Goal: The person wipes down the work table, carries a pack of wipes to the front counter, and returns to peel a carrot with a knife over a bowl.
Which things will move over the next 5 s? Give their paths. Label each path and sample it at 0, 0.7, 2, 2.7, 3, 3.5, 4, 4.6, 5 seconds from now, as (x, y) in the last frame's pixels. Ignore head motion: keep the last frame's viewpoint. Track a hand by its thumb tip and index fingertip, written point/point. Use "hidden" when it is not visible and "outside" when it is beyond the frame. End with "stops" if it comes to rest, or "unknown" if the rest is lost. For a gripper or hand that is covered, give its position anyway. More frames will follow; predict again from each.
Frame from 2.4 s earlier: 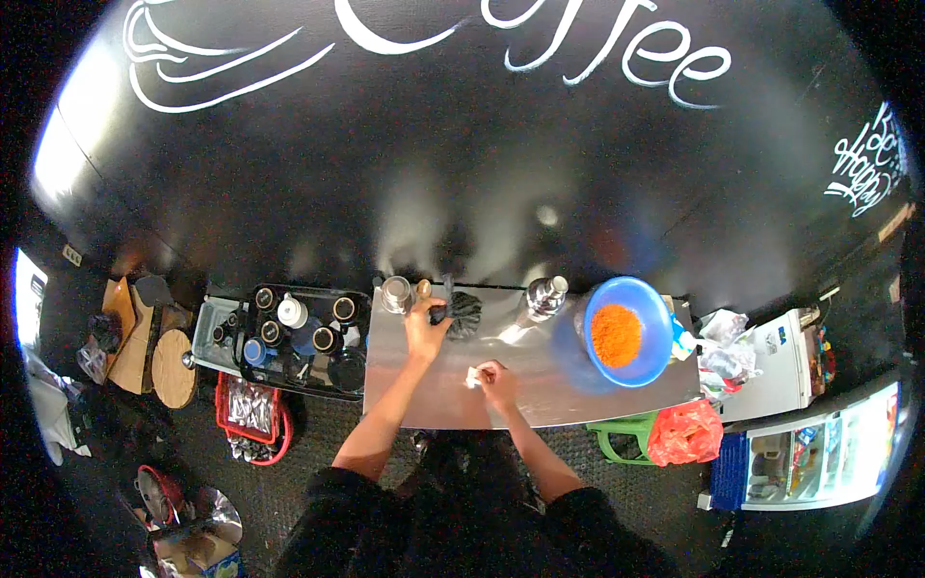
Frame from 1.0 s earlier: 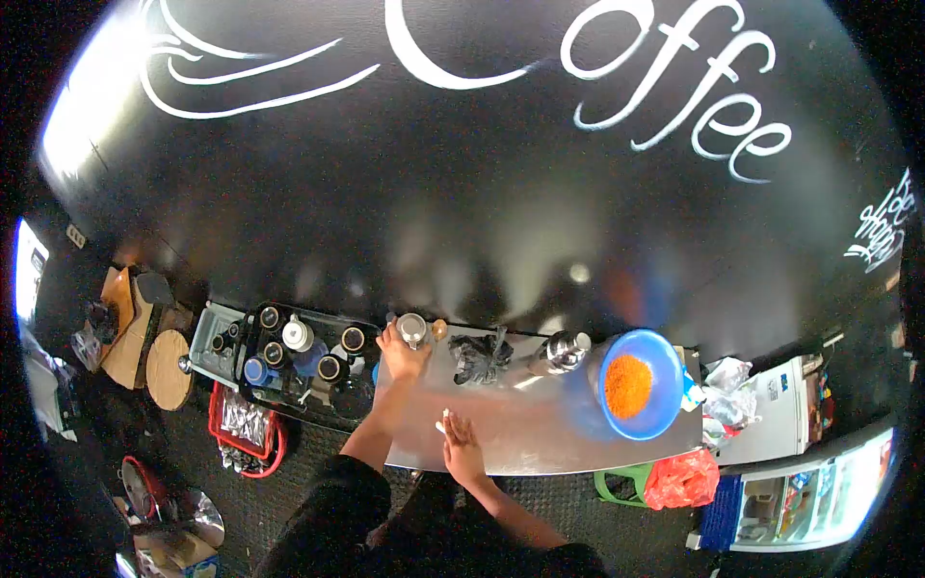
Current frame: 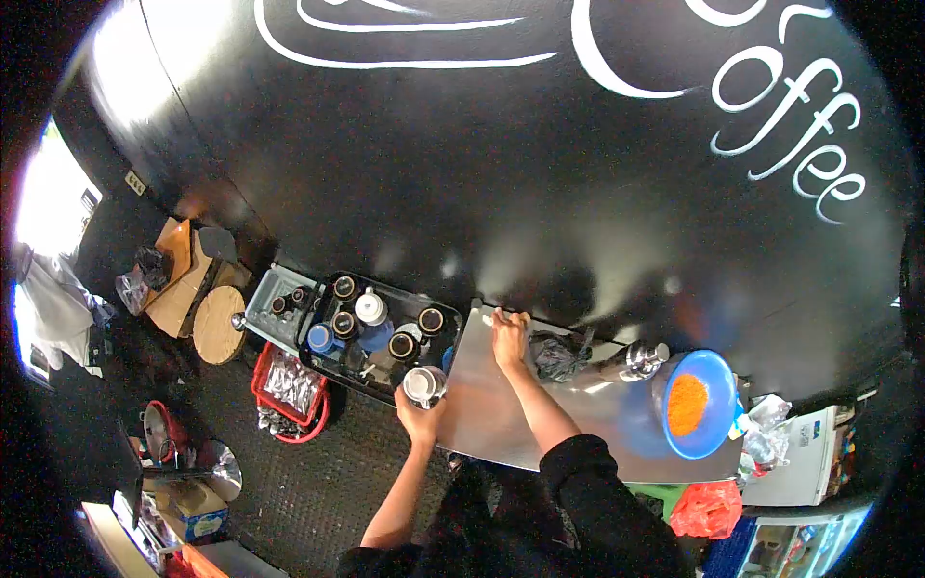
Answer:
crumpled white wipe: (488, 319) (468, 440) (508, 382) (564, 425) (549, 431) (581, 414) (600, 389) (533, 332) (566, 392)
small steel cup: (423, 384) (407, 389) (455, 376) (503, 320) stops
black plastic bag: (558, 354) (558, 354) (558, 354) (558, 354) (558, 354) (558, 354) (549, 350) (485, 376) (522, 369)
left hand: (441, 398)/(411, 382) (427, 400)/(395, 388) (472, 389)/(444, 370) (515, 333)/(494, 309) (509, 349)/(484, 330) (539, 366)/(529, 345) (541, 367)/(536, 348) (478, 395)/(460, 374) (524, 382)/(510, 370)
right hand: (500, 326)/(495, 310) (485, 445)/(467, 439) (514, 392)/(507, 382) (571, 429)/(569, 420) (556, 434)/(553, 424) (590, 420)/(587, 410) (601, 399)/(607, 389) (538, 339)/(534, 328) (575, 403)/(571, 392)

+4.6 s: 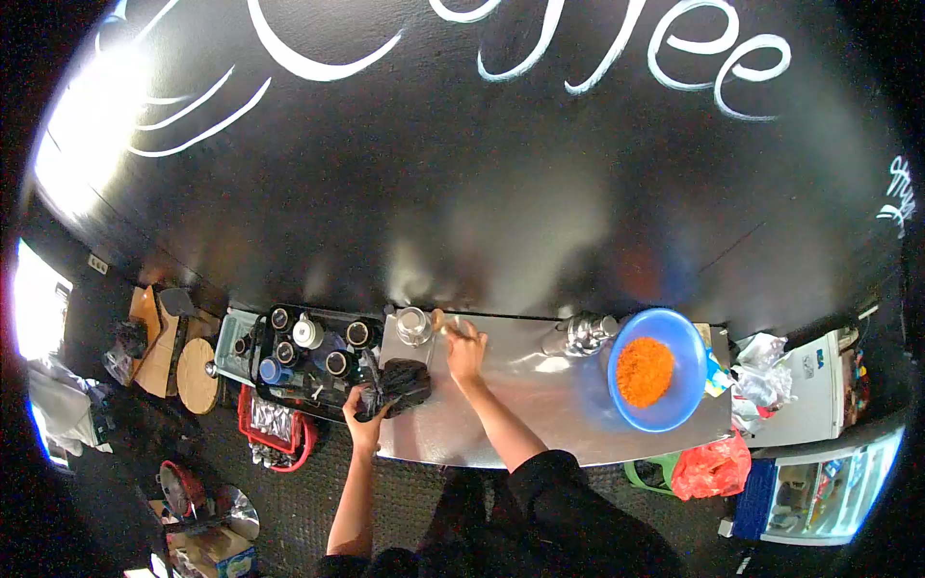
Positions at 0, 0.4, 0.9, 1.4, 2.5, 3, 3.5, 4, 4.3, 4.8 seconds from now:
crumpled white wipe: (445, 329) (494, 385) (541, 362) (470, 330) (480, 369) (503, 444) (502, 436) (626, 438) (665, 435) (699, 430)
black plastic bag: (400, 384) (437, 370) (459, 339) (406, 365) (420, 379) (430, 379) (479, 344) (471, 347) stops
left hand: (391, 405)/(368, 387) (434, 385)/(416, 376) (456, 354)/(440, 350) (405, 382)/(393, 385) (411, 395)/(395, 389) (423, 392)/(411, 384) (466, 362)/(455, 338) (469, 405)/(446, 387) (519, 415)/(504, 401) (627, 401)/(612, 394)
right hand: (453, 335)/(446, 326) (507, 395)/(498, 385) (545, 378)/(546, 365) (470, 347)/(471, 325) (483, 392)/(479, 363) (519, 452)/(508, 448) (505, 452)/(499, 439) (621, 452)/(618, 441) (665, 444)/(666, 435) (705, 434)/(707, 430)

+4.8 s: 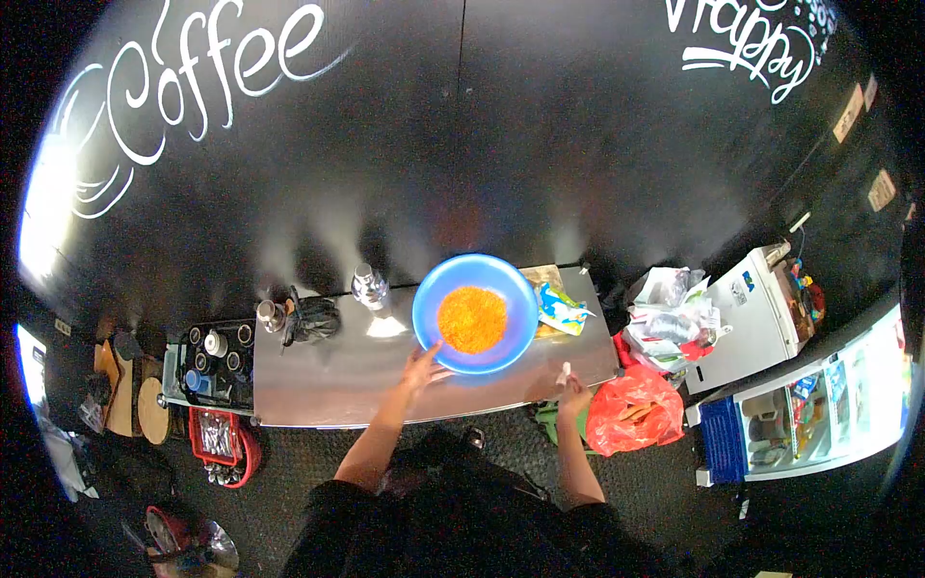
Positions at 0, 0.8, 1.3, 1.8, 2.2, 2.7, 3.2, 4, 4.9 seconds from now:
crumpled white wipe: (564, 373) (505, 380) hidden hidden hidden hidden hidden hidden hidden
steel cocktail shaker: (370, 286) (368, 286) (323, 293) (314, 289) stops
blue bowl of grated carrot: (474, 314) (472, 317) (432, 318) (393, 335) stops
clear plastic bag of ingredients: hidden hidden (426, 274) (426, 274) (426, 274) (464, 287) (473, 287) stops
left hand: (439, 346)/(434, 345) (393, 292)/(351, 287) (343, 303)/(316, 294) (335, 301)/(307, 285) (342, 313)/(298, 300) (457, 321)/(457, 300) (467, 338)/(462, 314) (463, 335)/(458, 331) (474, 343)/(469, 319)
right hand: (572, 376)/(574, 372) (504, 346)/(503, 355) (470, 358)/(473, 357) (423, 366)/(425, 370) (466, 351)/(465, 354) (493, 304)/(493, 293) (489, 288)/(495, 283) (469, 301)/(467, 295) (497, 284)/(493, 266)

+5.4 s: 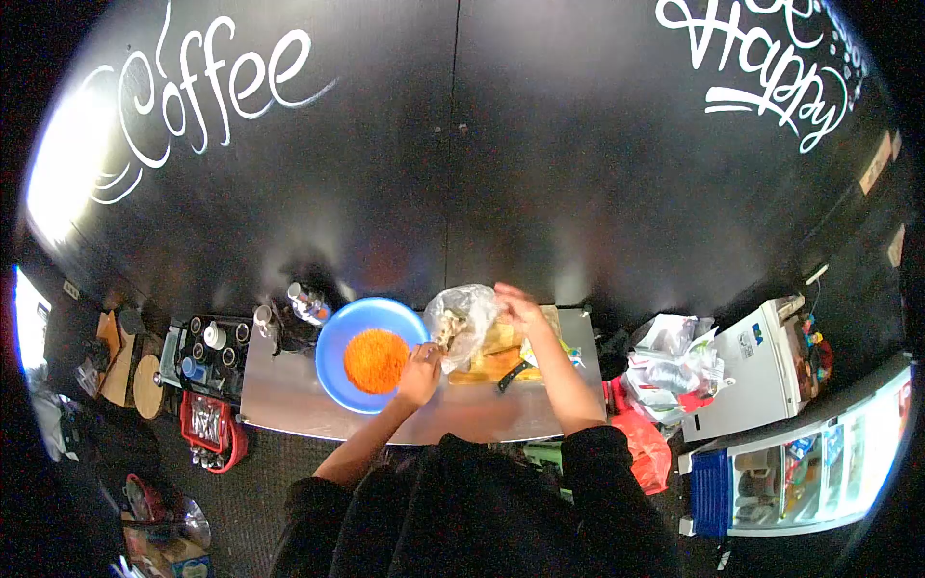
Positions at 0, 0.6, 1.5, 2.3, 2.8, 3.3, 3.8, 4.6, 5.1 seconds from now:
blue and white pack of wipes: (568, 355) (568, 355) (568, 355) (568, 355) (568, 355) (568, 355) (546, 351) (576, 353) (567, 345)
black-handled knife: (516, 373) (516, 373) (516, 373) (516, 373) (516, 373) (516, 373) (516, 373) (516, 373) (535, 363)
left hand: (438, 363)/(439, 361) (426, 350)/(423, 348) (456, 366)/(459, 342) (450, 376)/(453, 353) (447, 374)/(456, 362) (461, 397)/(468, 383) (480, 378)/(476, 358) (516, 372)/(515, 344) (517, 363)/(522, 352)
right hand: (495, 297)/(494, 287) (492, 314)/(488, 313) (475, 368)/(475, 356) (469, 355)/(469, 348) (468, 356)/(471, 355) (462, 311)/(460, 309) (526, 359)/(537, 331) (579, 374)/(593, 357) (590, 370)/(596, 355)

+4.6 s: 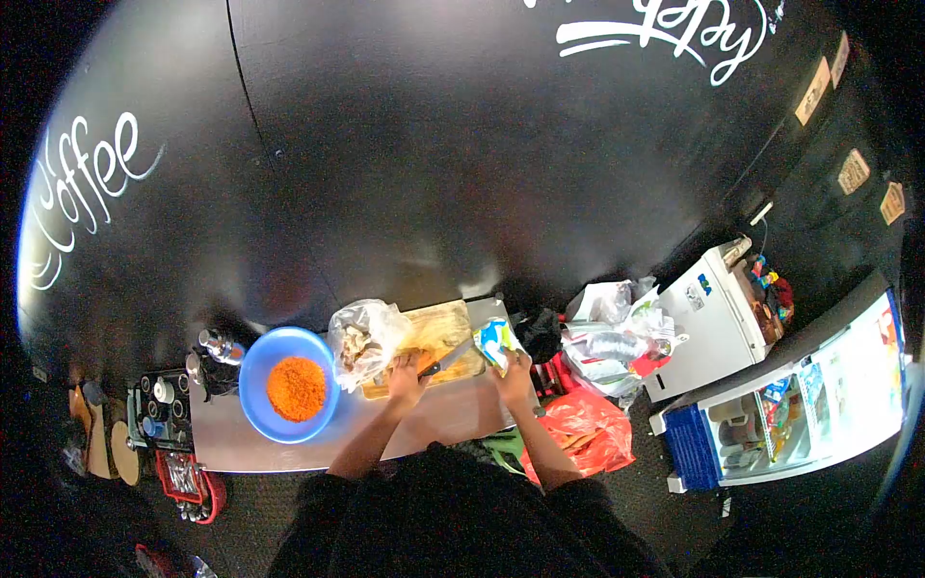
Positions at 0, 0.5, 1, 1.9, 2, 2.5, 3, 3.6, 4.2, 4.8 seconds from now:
blue and white pack of wipes: (497, 344) (477, 340) (406, 363) (200, 493) (185, 511) (160, 567) hidden hidden hidden hidden
left hand: (428, 377)/(420, 349) (418, 371)/(420, 359) (361, 366)/(367, 353) (182, 539)/(178, 525) (178, 556)/(175, 550) outside unknown
right hand: (495, 369)/(506, 348) (496, 367)/(498, 350) (425, 386)/(443, 341) (197, 487)/(190, 473) (182, 503)/(174, 492) (136, 549)/(133, 546) unknown

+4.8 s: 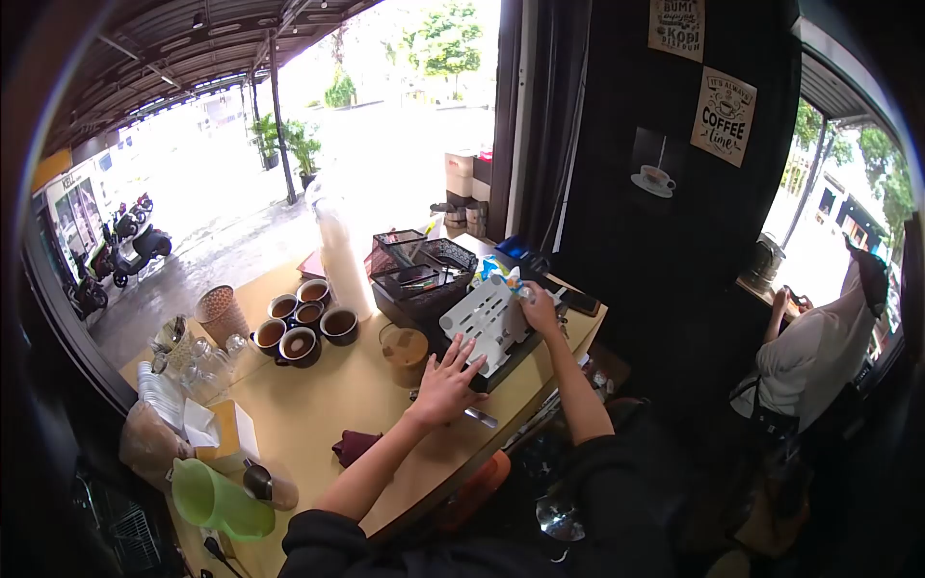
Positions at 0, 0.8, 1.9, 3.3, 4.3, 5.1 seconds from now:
left hand: (487, 397)/(482, 357) outside/(543, 554) outside unknown
right hand: (519, 301)/(524, 284) outside/(560, 564) unknown

